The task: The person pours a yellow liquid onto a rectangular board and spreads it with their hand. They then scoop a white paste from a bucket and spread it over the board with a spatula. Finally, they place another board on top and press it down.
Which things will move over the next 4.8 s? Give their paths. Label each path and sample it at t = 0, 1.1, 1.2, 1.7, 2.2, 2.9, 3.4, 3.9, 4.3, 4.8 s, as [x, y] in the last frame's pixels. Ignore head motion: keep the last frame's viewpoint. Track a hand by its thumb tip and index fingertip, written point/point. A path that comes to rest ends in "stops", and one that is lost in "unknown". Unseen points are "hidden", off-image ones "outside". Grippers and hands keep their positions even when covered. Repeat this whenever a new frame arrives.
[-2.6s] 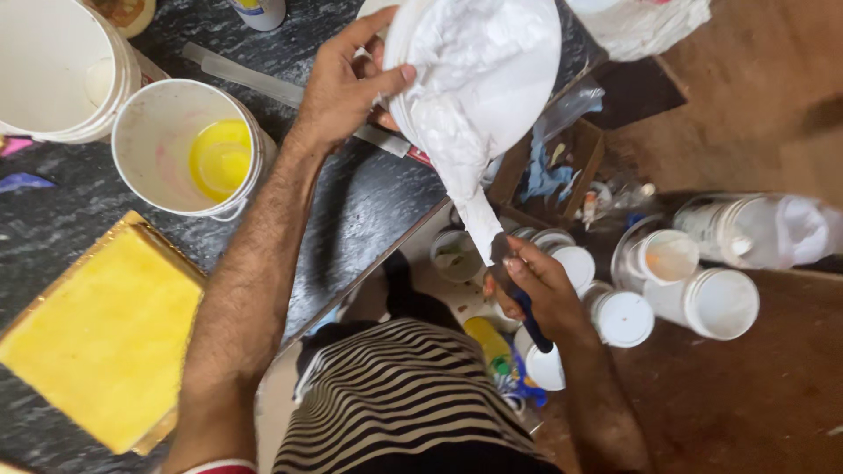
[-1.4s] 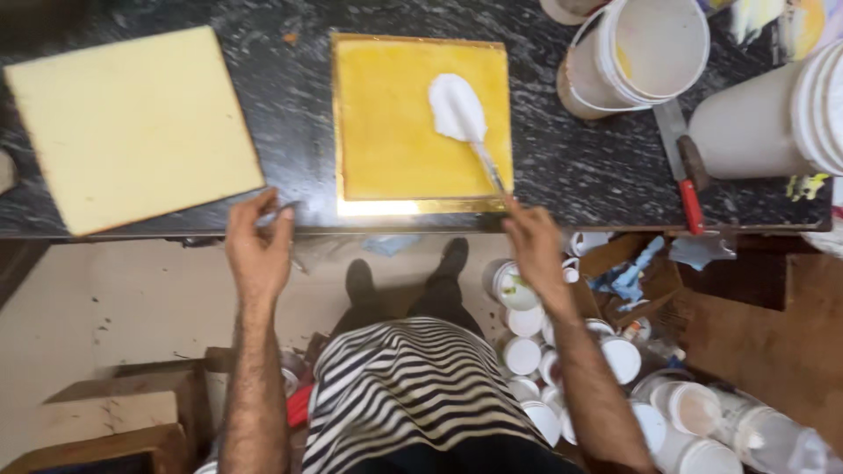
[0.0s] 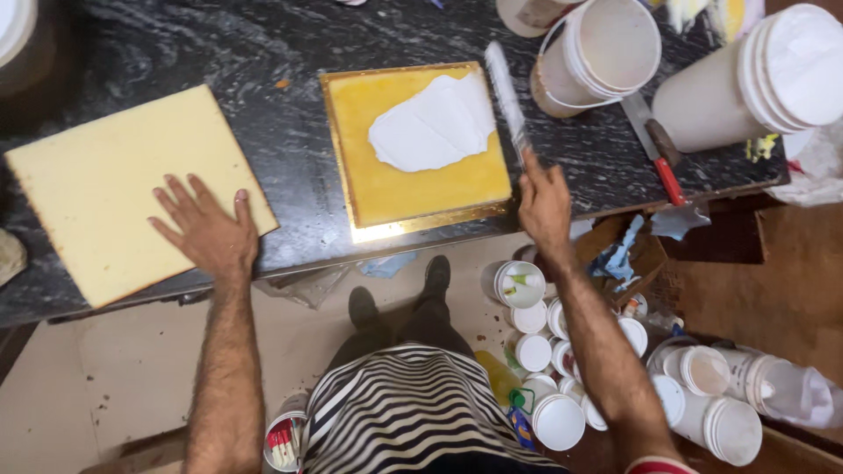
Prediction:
long metal spatula with blue handle: [515, 125] [415, 145] [451, 154] [364, 162] [526, 136] [415, 219] [494, 178] [510, 185] [526, 149] [421, 218]
left hand: [245, 191]/[186, 175] [264, 202]/[213, 190] [271, 200]/[222, 188] [263, 205]/[215, 192] [269, 195]/[219, 182] [262, 196]/[215, 183] [258, 197]/[210, 185] [261, 196]/[214, 187] [263, 197]/[218, 187] [269, 195]/[223, 185]
right hand: [523, 178]/[527, 150] [429, 187]/[428, 165] [468, 209]/[464, 171] [379, 199]/[396, 185] [528, 175]/[536, 154] [443, 256]/[433, 230] [501, 215]/[502, 194] [515, 227]/[517, 202] [530, 190]/[532, 167] [463, 264]/[455, 237]

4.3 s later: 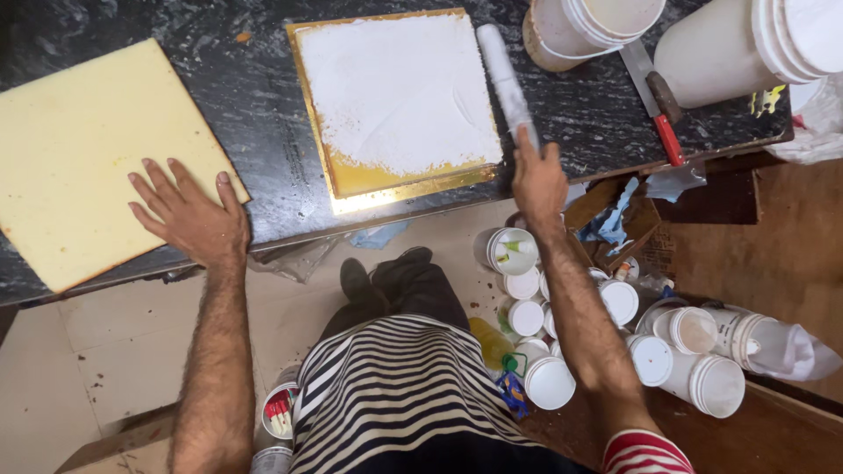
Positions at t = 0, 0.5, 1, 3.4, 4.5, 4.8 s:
long metal spatula with blue handle: [516, 112] [401, 191] [390, 193] outside [793, 185] outside
white bucket of white cream: [746, 47] [746, 47] [746, 47] [746, 47] [730, 35] [733, 76]
right hand: [520, 158]/[523, 132] [448, 241]/[439, 212] [420, 237]/[409, 211] [818, 89]/outside [802, 211]/[786, 222] outside

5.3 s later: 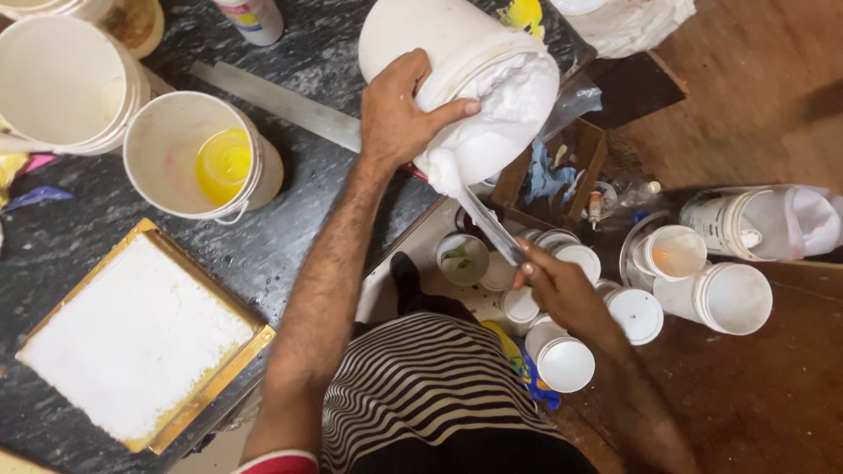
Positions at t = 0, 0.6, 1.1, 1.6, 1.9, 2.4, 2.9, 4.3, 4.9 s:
long metal spatula with blue handle: [493, 229] [472, 207] [538, 223] [384, 243] [304, 298] [212, 402] [205, 353] [152, 324] [233, 308]
white bucket of white cream: [458, 86] [440, 77] [429, 14] [395, 47] stops
left hand: [477, 110]/[421, 96] [436, 101]/[390, 98] [373, 2]/[369, 39] [320, 275]/[315, 261] [161, 424]/[153, 424] [170, 459]/[128, 465] [173, 456]/[132, 460] stops
right hand: [527, 267]/[513, 235] [513, 252]/[502, 220] [541, 286]/[540, 241] [415, 290]/[401, 265] [329, 332]/[315, 311] [253, 421]/[238, 405] [245, 379]/[218, 362] [177, 347]/[167, 324] [248, 337]/[261, 319]

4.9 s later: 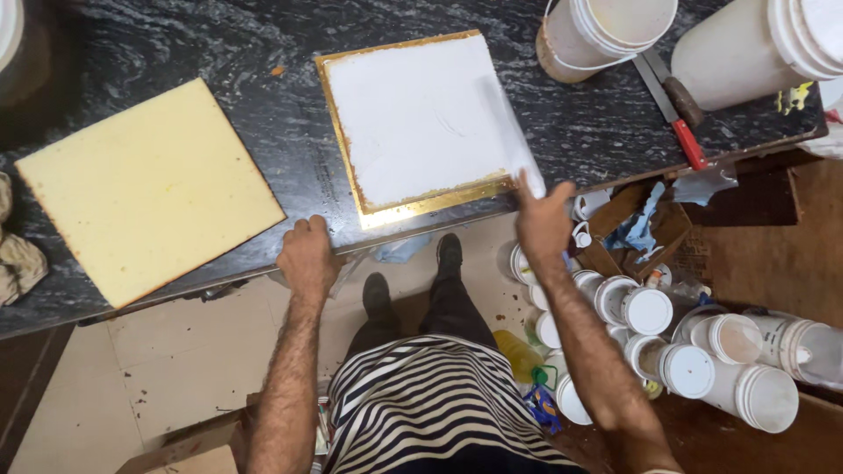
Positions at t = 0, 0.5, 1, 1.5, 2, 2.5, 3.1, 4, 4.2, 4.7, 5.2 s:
long metal spatula with blue handle: [522, 161] [396, 203] [545, 189] [484, 213] [408, 247] [551, 105] [433, 156] [414, 191] [434, 218] [414, 243] [556, 58]
left hand: [345, 258]/[320, 233] [344, 260]/[325, 235] [349, 261]/[322, 232] [350, 261]/[322, 232] [342, 259]/[318, 234] [343, 255]/[320, 228] [339, 252]/[320, 232] [330, 249]/[317, 230] [337, 251]/[316, 230] [332, 253]/[314, 230] [333, 260]/[318, 236]
right hand: [515, 191]/[532, 185] [422, 243]/[415, 217] [542, 226]/[543, 205] [504, 264]/[498, 246] [437, 282]/[427, 258] [552, 139]/[549, 115] [450, 196]/[444, 185] [436, 232]/[425, 210] [458, 258]/[449, 238] [450, 279]/[443, 259] [593, 83]/[563, 55]

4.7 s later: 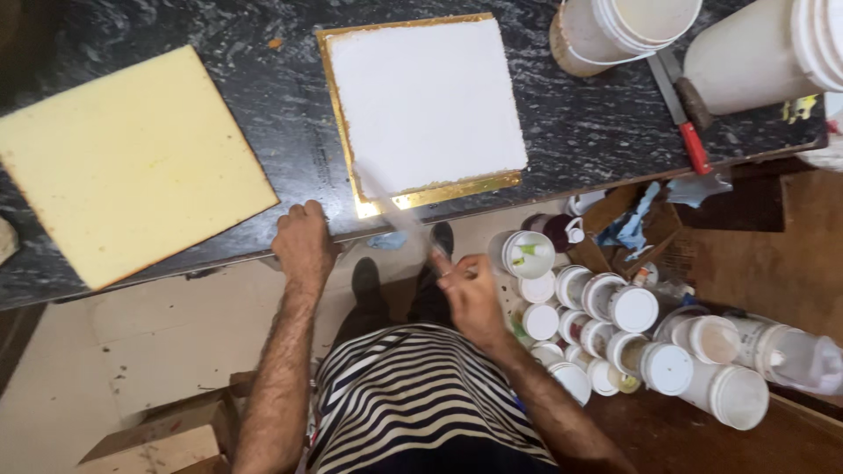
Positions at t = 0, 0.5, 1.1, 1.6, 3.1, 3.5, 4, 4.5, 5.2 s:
long metal spatula with blue handle: [419, 237] [582, 57] [412, 34] [481, 134] [523, 136] [623, 221] outside hidden hidden
pale yellow rectangular sponge cake sheet: [134, 165] [134, 165] [134, 165] [134, 165] [134, 165] [134, 165] [134, 165] [134, 165] [156, 182]
left hand: [333, 241]/[316, 216] [334, 248]/[320, 223] [322, 243]/[319, 223] [327, 242]/[320, 222] [328, 246]/[306, 219] [333, 249]/[313, 222] [313, 234]/[295, 225] [310, 237]/[282, 227] [85, 219]/[73, 207]
right hand: [453, 276]/[447, 256] [618, 87]/[589, 55] [395, 64]/[375, 54] [483, 165]/[465, 162] [531, 168]/[530, 136] [631, 286]/[629, 273] outside [714, 106]/[728, 76] [221, 150]/[238, 142]

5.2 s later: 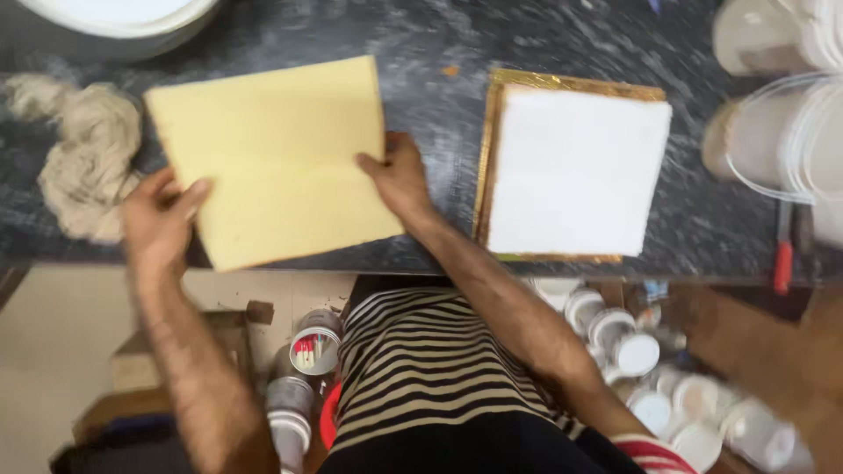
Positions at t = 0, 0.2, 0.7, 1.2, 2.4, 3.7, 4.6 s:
pale yellow rectangular sponge cake sheet: [274, 161] [270, 169] [313, 187] [535, 187] [576, 168] [554, 170] [557, 184]
left hand: [207, 188]/[193, 169] [209, 199]/[206, 174] [241, 217]/[244, 182] [458, 198]/[461, 176] [515, 175]/[493, 158] [539, 243]/[521, 169] [498, 139]/[480, 100]
right hand: [357, 157]/[368, 146] [347, 169]/[359, 153] [376, 191]/[363, 149] [608, 212]/[611, 178] [637, 191]/[669, 174] [631, 220]/[677, 182] [525, 173]/[551, 121]

